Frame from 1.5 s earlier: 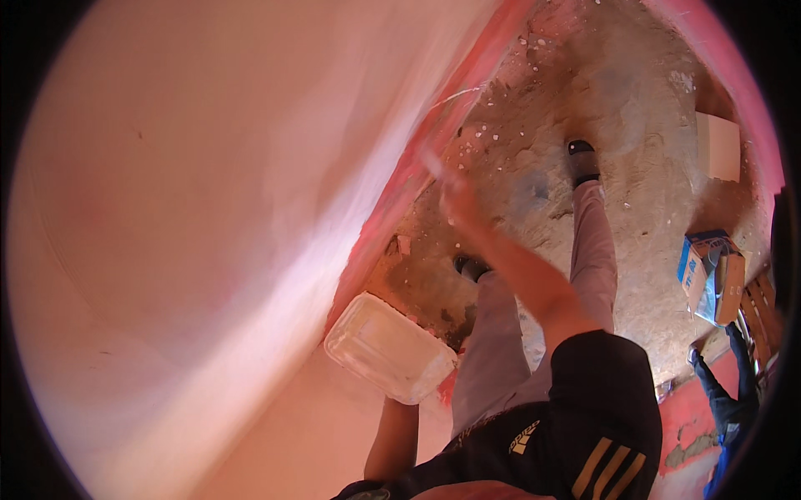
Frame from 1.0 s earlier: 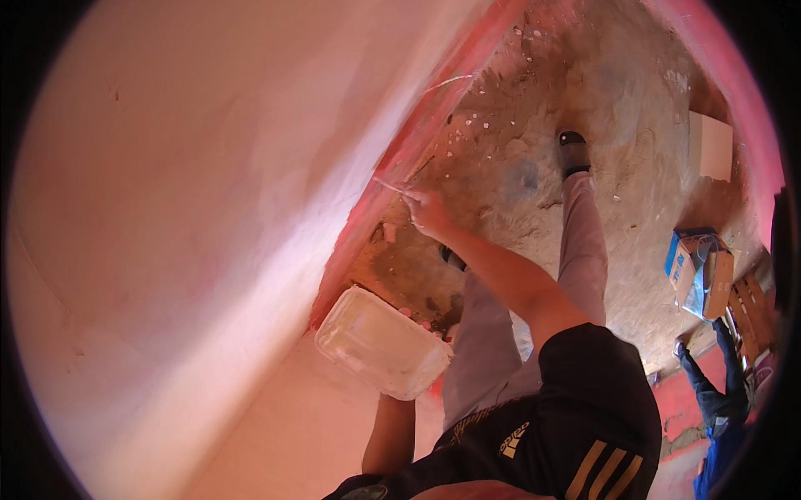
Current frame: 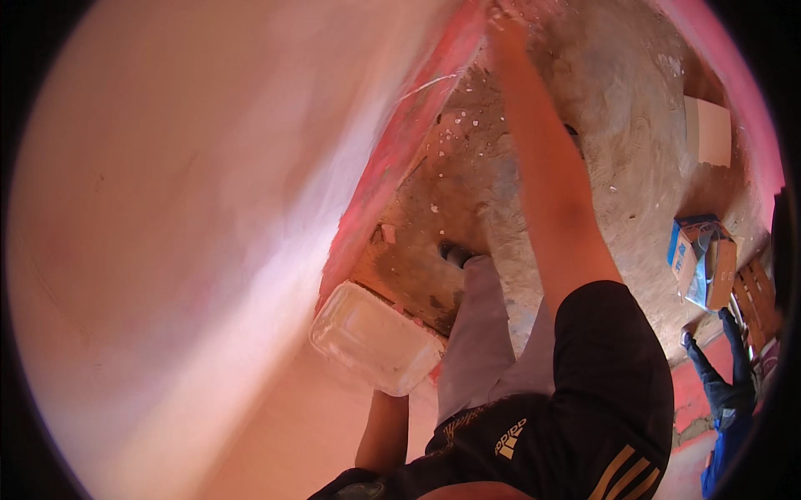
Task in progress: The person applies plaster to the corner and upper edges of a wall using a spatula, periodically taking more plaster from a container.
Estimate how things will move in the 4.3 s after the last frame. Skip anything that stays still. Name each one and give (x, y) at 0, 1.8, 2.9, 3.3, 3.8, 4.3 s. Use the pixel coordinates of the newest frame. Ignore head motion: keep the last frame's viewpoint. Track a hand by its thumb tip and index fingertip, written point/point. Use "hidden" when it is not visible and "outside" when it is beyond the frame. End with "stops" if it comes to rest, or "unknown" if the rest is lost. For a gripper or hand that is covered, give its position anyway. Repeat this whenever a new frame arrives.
rectangular plastic plaster container: (377, 339) (363, 317) (306, 422) (309, 483) outside outside
plaster-covered spatula: (493, 12) outside (321, 295) (371, 408) outside outside
left hand: (353, 343)/(384, 309) (357, 313)/(386, 277) (297, 427)/(306, 408) (297, 487)/(302, 471) outside outside
right hand: (474, 23)/(472, 17) outside (334, 296)/(330, 283) (375, 408)/(374, 406) outside outside

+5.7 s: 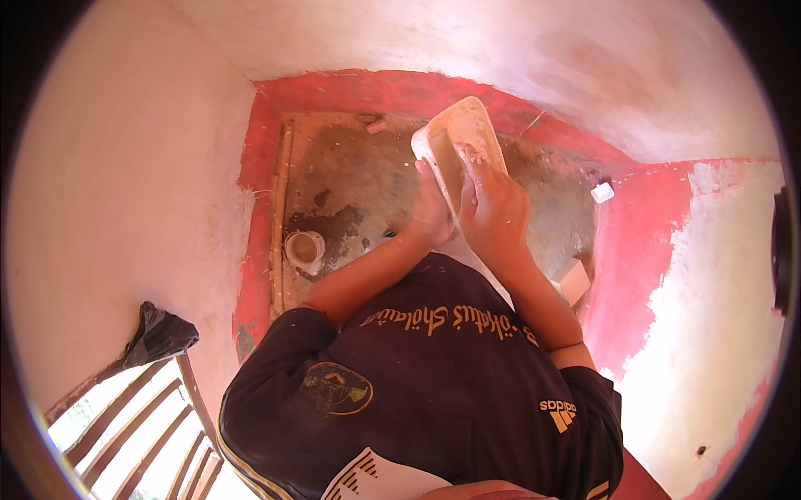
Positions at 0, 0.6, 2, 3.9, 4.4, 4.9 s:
rectangular plastic plaster container: (458, 152) (418, 146) (384, 180) (541, 51) (507, 48) (476, 54)
plaster-covered spatula: (461, 162) (429, 143) (393, 177) (597, 72) (561, 91) (497, 63)
left hand: (411, 156)/(463, 142) (365, 148)/(433, 122) (331, 175)/(397, 153) (535, 38)/(541, 50) (502, 39)/(510, 50) (472, 45)/(477, 54)
right hand: (472, 179)/(463, 151) (445, 149)/(441, 117) (394, 179)/(402, 142) (604, 80)/(601, 79) (563, 94)/(562, 96) (500, 70)/(502, 67)

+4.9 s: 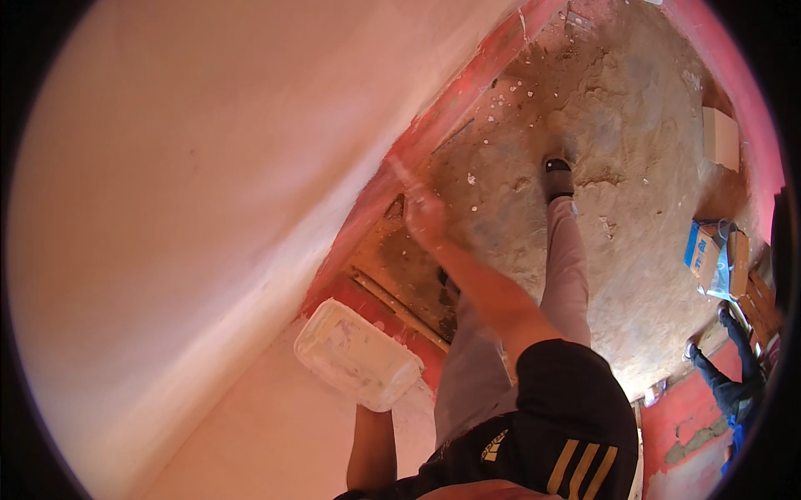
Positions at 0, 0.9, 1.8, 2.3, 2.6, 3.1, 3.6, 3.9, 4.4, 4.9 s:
rectangular plastic plaster container: (358, 354) (373, 347) (367, 349) (354, 370) (333, 372) (354, 375) (343, 375) (349, 369) (322, 471) outside
plaster-covered spatula: (403, 174) (575, 37) (433, 186) (397, 223) (446, 143) (441, 173) (430, 205) (408, 170) (394, 474) outside
left hand: (336, 357)/(360, 322) (355, 348)/(383, 314) (344, 355)/(368, 317) (333, 375)/(355, 340) (321, 380)/(336, 357) (342, 370)/(354, 362) (333, 383)/(338, 367) (335, 378)/(344, 360) (303, 476)/(318, 455) outside
right hand: (425, 180)/(422, 158) (563, 43)/(557, 33) (470, 160)/(465, 151) (414, 223)/(408, 210) (440, 173)/(435, 164) (431, 197)/(429, 184) (412, 217)/(410, 205) (410, 198)/(407, 175) (413, 490)/(414, 475) outside

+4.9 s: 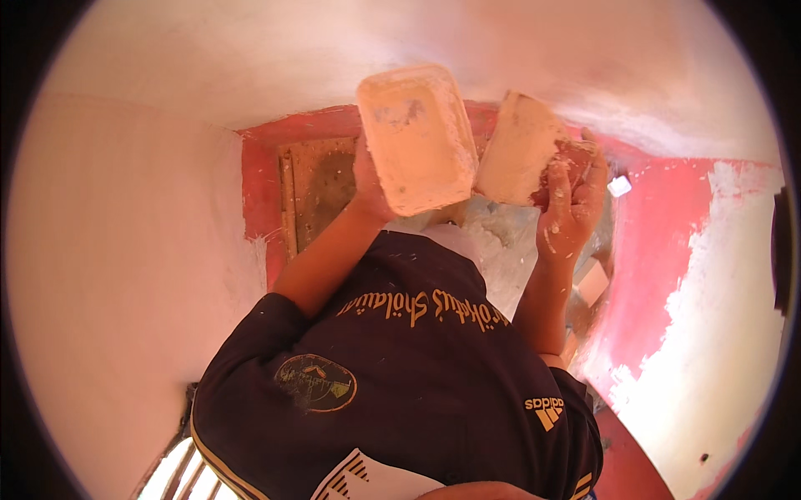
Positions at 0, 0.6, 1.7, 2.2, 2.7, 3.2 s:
rectangular plastic plaster container: (417, 139) (296, 149) (171, 108) (228, 118) (346, 167) (473, 230)
plaster-covered spatula: (526, 151) (300, 138) (145, 107) (197, 119) (342, 165) (483, 228)
left hand: (368, 121)/(423, 105) (239, 159)/(312, 114) (150, 113)/(184, 77) (197, 119)/(250, 91) (292, 156)/(374, 132) (420, 208)/(485, 189)
right hand: (557, 162)/(578, 133) (317, 130)/(318, 80) (148, 98)/(145, 66) (199, 112)/(212, 71) (354, 168)/(372, 112) (498, 227)/(500, 183)

